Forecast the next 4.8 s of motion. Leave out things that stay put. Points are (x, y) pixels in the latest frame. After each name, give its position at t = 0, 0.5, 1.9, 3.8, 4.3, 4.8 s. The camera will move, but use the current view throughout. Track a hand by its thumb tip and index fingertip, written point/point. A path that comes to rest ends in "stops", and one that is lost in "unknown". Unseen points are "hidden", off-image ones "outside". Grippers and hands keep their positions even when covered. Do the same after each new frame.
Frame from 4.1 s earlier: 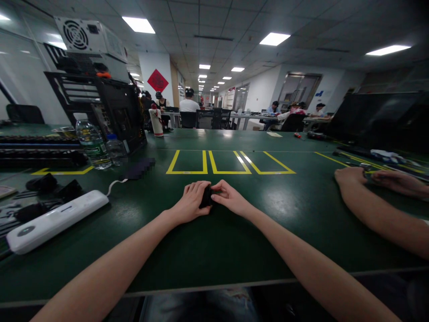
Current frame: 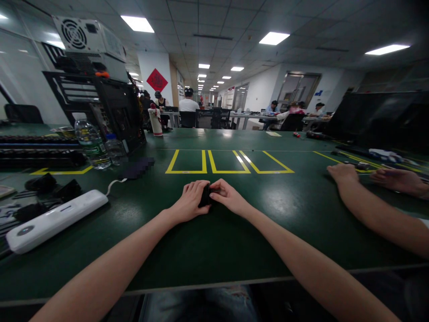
small black device: (206, 196) (206, 195) (206, 196) (182, 206) (66, 254) (91, 241)
left hand: (209, 206)/(212, 185) (209, 206)/(212, 185) (209, 206)/(211, 185) (183, 220)/(189, 200) unknown
right hand: (212, 195)/(211, 189) (212, 195)/(211, 189) (211, 197)/(210, 188) (187, 215)/(184, 196) (66, 260)/(65, 246) (90, 252)/(92, 231)

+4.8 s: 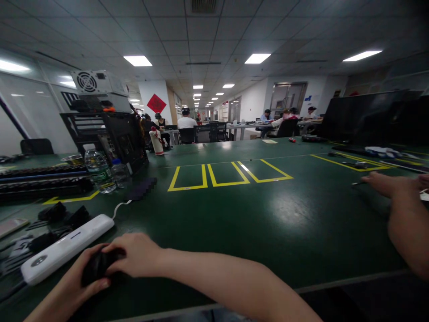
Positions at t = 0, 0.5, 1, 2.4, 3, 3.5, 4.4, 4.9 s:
small black device: (99, 267) (204, 207) stops
left hand: (107, 273)/(110, 241) (210, 219)/(208, 196) (212, 222)/(212, 198) stops
right hand: (99, 278)/(100, 256) (209, 215)/(207, 203) (212, 212)/(212, 206) stops

